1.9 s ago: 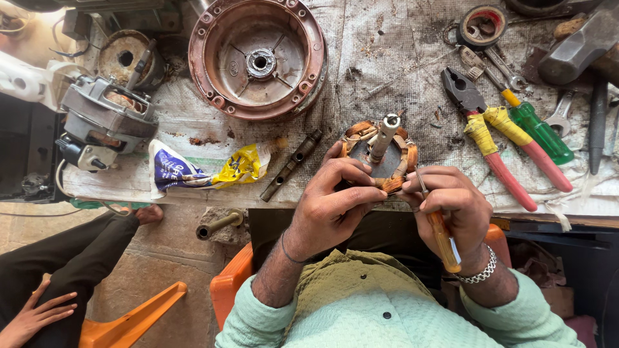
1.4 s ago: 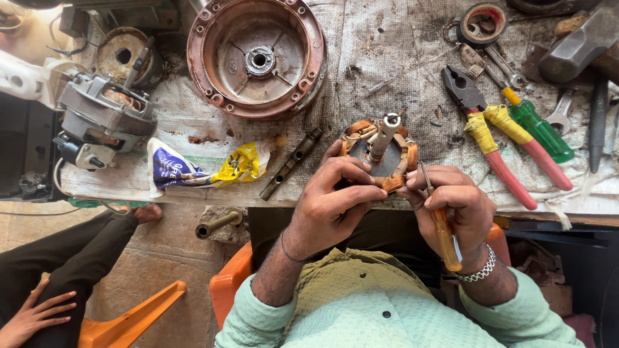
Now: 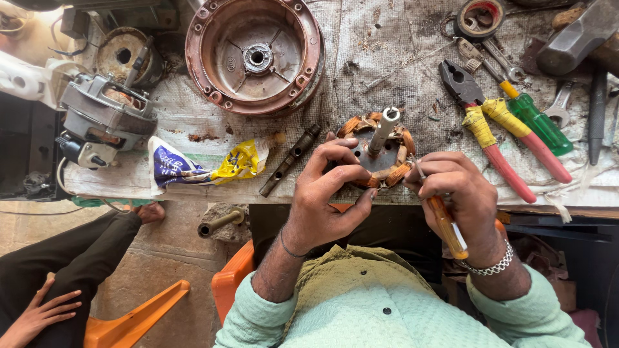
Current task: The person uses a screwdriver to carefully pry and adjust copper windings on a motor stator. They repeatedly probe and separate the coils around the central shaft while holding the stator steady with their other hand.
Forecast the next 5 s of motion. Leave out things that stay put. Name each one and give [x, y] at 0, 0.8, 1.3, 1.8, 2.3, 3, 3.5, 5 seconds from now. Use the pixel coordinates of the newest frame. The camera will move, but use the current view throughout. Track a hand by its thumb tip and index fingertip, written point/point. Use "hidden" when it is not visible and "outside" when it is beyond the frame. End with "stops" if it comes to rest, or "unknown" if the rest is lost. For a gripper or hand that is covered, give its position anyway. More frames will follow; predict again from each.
orange-handled screwdriver: [442, 215] [428, 217] [428, 218] [432, 222] stops
left hand: [370, 192]/[367, 178] [387, 197]/[383, 173] [388, 199]/[384, 175] [385, 199]/[382, 174] [378, 192]/[398, 185] [378, 193]/[398, 190] [379, 192]/[397, 189] [373, 192]/[386, 191]
right hand: [407, 182]/[427, 185] [404, 191]/[418, 192] [401, 203]/[419, 196] [406, 200]/[423, 198] [402, 182]/[431, 192] stops

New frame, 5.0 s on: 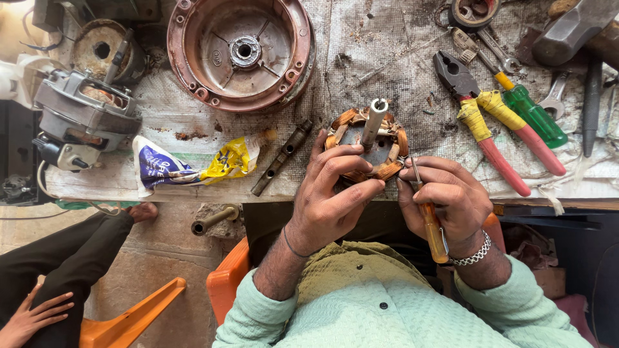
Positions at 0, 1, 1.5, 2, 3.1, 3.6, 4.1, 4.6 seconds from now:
orange-handled screwdriver: [428, 214] [430, 216] [430, 217] [433, 221] [444, 222] [441, 223] [440, 224] [434, 225]
left hand: [368, 187]/[381, 186] [371, 194]/[384, 192] [369, 192]/[382, 194] [368, 191]/[381, 191] [368, 189]/[393, 183] stops
right hand: [396, 180]/[423, 188] [399, 181]/[426, 190] [397, 182]/[427, 190] [405, 196]/[423, 192] [413, 199]/[427, 194] [405, 201]/[423, 195] stops

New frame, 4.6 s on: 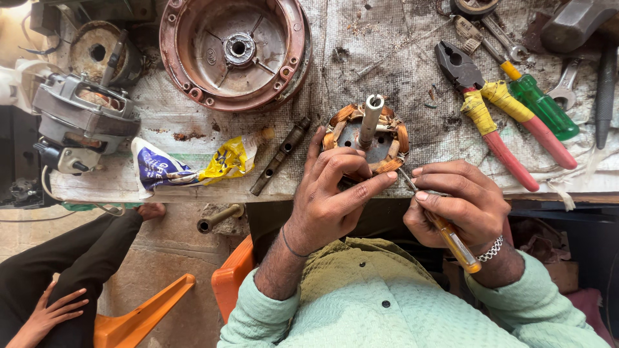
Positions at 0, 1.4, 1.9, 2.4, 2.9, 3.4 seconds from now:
orange-handled screwdriver: [439, 221] [431, 227] [430, 226] stops
left hand: [369, 182]/[396, 175] [378, 192]/[379, 185] [377, 194]/[376, 186] [377, 193]/[376, 186] [376, 190]/[374, 184] [380, 187]/[378, 179]
right hand: [410, 193]/[422, 192] [399, 201]/[411, 199] stops

